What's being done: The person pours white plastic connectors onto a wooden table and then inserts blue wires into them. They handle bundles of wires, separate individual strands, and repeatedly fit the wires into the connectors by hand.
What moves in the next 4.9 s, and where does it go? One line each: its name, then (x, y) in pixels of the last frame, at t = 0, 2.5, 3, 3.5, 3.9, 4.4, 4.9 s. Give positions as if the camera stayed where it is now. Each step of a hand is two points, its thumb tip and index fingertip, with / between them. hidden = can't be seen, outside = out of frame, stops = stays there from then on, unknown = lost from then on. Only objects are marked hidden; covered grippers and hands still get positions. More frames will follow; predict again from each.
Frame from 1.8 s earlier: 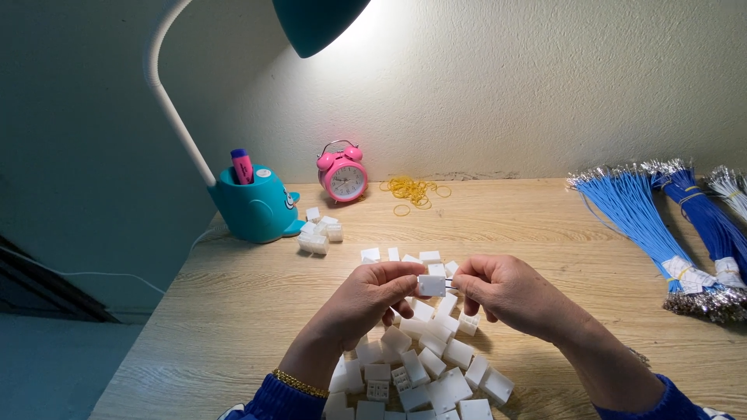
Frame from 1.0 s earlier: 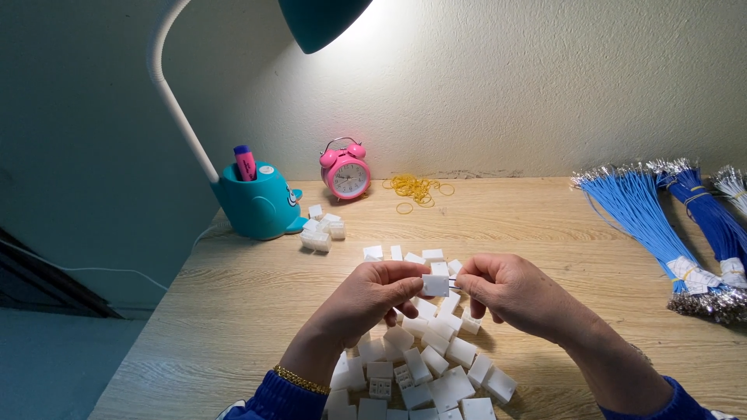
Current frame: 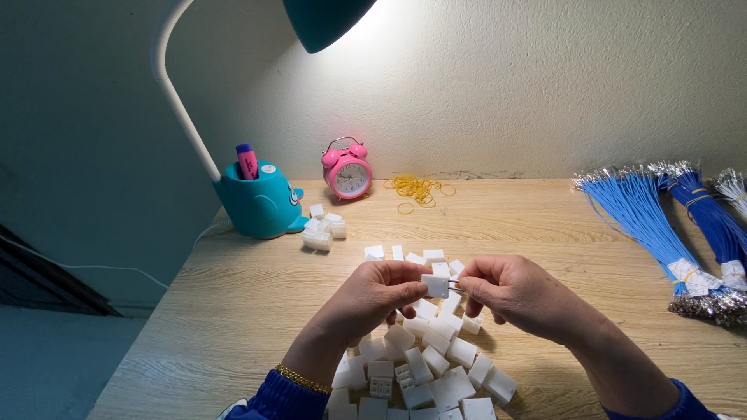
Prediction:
white connector with attached wires: (435, 286) (461, 234) stops
thick dark blue wire bundle: (717, 226) (717, 226) (708, 189) outside outside outside (712, 301)
yellow rubber band: (699, 198) (699, 198) (711, 196) (722, 193) outside outside (645, 197)
right hand: (460, 282)/(458, 300) (488, 242)/(485, 251) (693, 214)/(692, 209) (706, 236)/(734, 242) outside outside (640, 283)/(596, 247)

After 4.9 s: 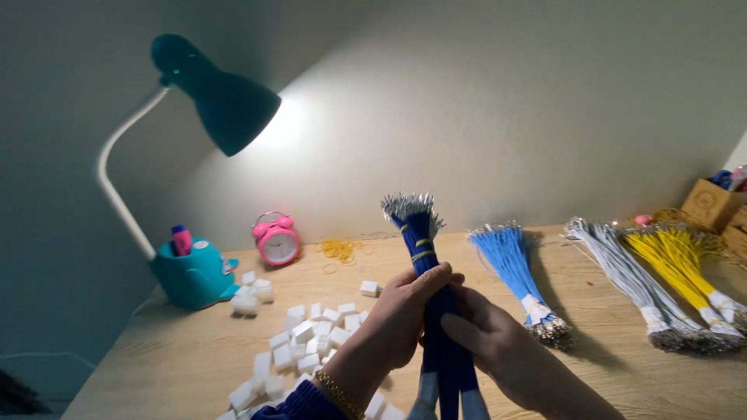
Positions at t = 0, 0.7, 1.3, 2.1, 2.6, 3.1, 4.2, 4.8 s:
thick dark blue wire bundle: (440, 321) outside outside (287, 408) outside outside outside outside
yellow rubber band: (423, 254) outside (328, 407) (330, 395) (354, 356) (370, 406) (351, 398) (372, 419)
left hand: (451, 268)/(453, 283) outside outside/(354, 405) outside/(298, 357) outside/(349, 393) outside/(310, 401) outside/(337, 373) outside/(330, 410)
right hand: (445, 315)/(429, 291) (329, 419)/(325, 403) (361, 405)/(367, 411) (389, 408)/(391, 409) (377, 325)/(380, 320) (375, 351)/(380, 356) (366, 342)/(356, 344) (363, 341)/(357, 350)

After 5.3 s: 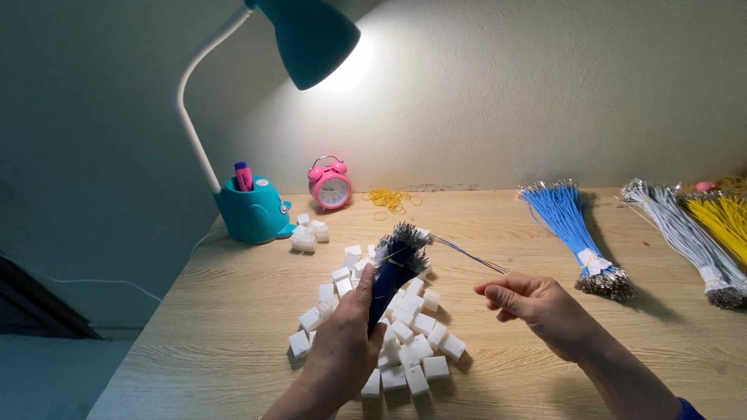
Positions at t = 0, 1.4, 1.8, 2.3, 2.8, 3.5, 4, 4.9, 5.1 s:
thick dark blue wire bundle: (383, 294) (392, 260) (385, 254) (402, 264) (399, 260) (361, 275) (387, 285) (398, 285) (419, 295)
thin dark blue wire bundle: hidden hidden hidden hidden hidden (369, 276) (404, 281) (506, 324) (484, 335)
yellow rubber band: (426, 274) (405, 221) (417, 200) (446, 191) (439, 202) (434, 211) stops
yellow rubber band: hidden hidden hidden hidden hidden (374, 212) (399, 212) (472, 271) (451, 288)
left hand: (383, 327)/(366, 262) (399, 274)/(394, 235) (402, 260)/(382, 209) (410, 281)/(412, 221) (414, 271)/(412, 224) (382, 248)/(380, 233) (392, 236)/(397, 222) (385, 234)/(389, 220) (409, 243)/(401, 227)
right hand: (489, 291)/(476, 292) (406, 218)/(411, 217) (443, 189)/(439, 193) (442, 186)/(448, 183) (457, 165)/(460, 171) (433, 185)/(433, 188) (390, 234)/(396, 249) (480, 291)/(487, 308) (462, 290)/(468, 270)

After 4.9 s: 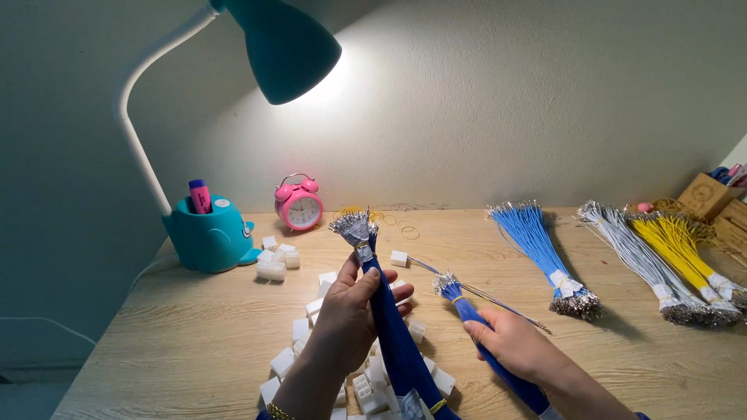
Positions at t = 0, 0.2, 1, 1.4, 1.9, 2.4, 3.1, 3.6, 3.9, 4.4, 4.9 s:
white connector with attached wires: (399, 258) (399, 258) (399, 258) (399, 258) (399, 258) (399, 258) (399, 258) (405, 260) (402, 255) (340, 241) (323, 247)
thick dark blue wire bundle: (391, 327) (413, 336) (566, 258) (609, 256) (595, 254) stops
thin dark blue wire bundle: (500, 359) (478, 373) (478, 373) (478, 373) (478, 373) (479, 377) (497, 274) (511, 266) (520, 252) (474, 284) (446, 316)
yellow rubber band: (458, 300) (437, 319) (437, 319) (437, 319) (437, 319) (436, 317) (446, 231) (459, 221) (476, 211) (427, 255) (394, 289)
left hand: (374, 269)/(374, 250) (400, 279)/(387, 258) (416, 301)/(390, 256) (400, 297)/(384, 258) (417, 312)/(392, 258) (419, 355)/(412, 308) (442, 405)/(445, 392) (397, 260)/(403, 261) (393, 257)/(404, 256) (336, 240)/(341, 231) (390, 291)/(388, 287)
right hand: (467, 322)/(476, 340) (460, 330)/(457, 302) (569, 295)/(552, 251) (607, 264)/(612, 247) (574, 276)/(583, 251) (472, 393)/(476, 373) (493, 290)/(484, 284) (511, 286)/(498, 273) (524, 280)/(511, 257) (477, 305)/(462, 295) (447, 329)/(428, 326)

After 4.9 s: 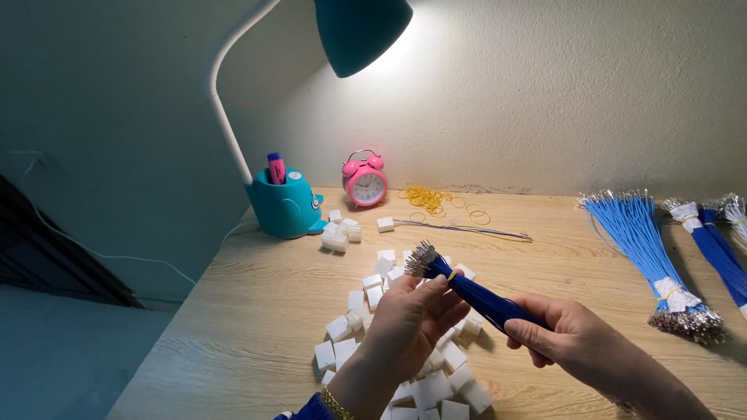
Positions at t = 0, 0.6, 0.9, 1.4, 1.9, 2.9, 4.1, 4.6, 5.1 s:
thin dark blue wire bundle: (508, 313) (483, 304) (478, 303) (463, 285) (454, 277) (470, 284) (489, 301) (505, 304) (509, 312)
left hand: (445, 277)/(445, 272) (412, 263)/(422, 257) (401, 263)/(410, 258) (383, 259)/(393, 254) (373, 259)/(383, 255) (393, 258)/(391, 253) (445, 283)/(444, 266) (442, 280)/(435, 272) (443, 279)/(436, 275)
right hand: (508, 327)/(487, 320) (521, 349)/(490, 313) (566, 300)/(526, 295) (584, 269)/(539, 273) (575, 286)/(546, 281) (566, 275)/(552, 280) (462, 296)/(456, 265) (455, 286)/(451, 271) (452, 294)/(451, 278)

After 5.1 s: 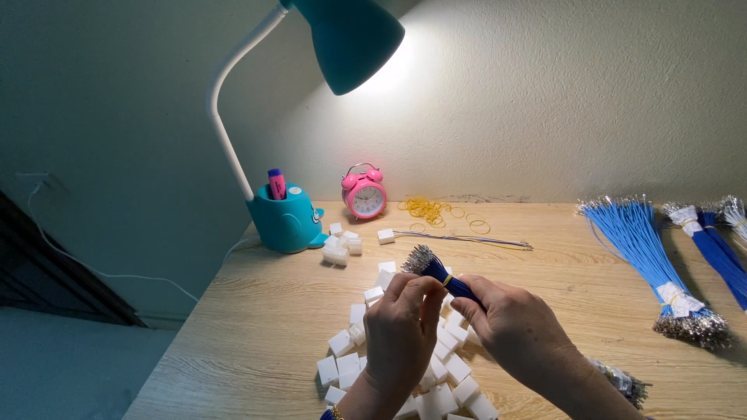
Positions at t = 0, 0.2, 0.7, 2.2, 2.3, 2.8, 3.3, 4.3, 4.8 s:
thin dark blue wire bundle: (511, 320) (511, 321) (514, 320) (510, 272) (515, 264) (537, 284) (502, 283) (539, 301) (504, 284)
yellow rubber band: (447, 280) (447, 280) (450, 279) (451, 264) (450, 260) (472, 256) (418, 253) (460, 262) (411, 254)
left hand: (445, 288)/(437, 285) (442, 286)/(437, 287) (440, 296)/(440, 295) (401, 291)/(411, 235) (415, 295)/(418, 235) (443, 328)/(462, 258) (394, 306)/(404, 222) (423, 320)/(448, 249) (390, 300)/(394, 224)
right hand: (455, 303)/(454, 287) (453, 306)/(454, 291) (457, 299)/(460, 278) (484, 274)/(478, 241) (491, 267)/(488, 235) (483, 269)/(479, 236) (487, 297)/(471, 263) (475, 277)/(464, 248) (473, 293)/(460, 267)

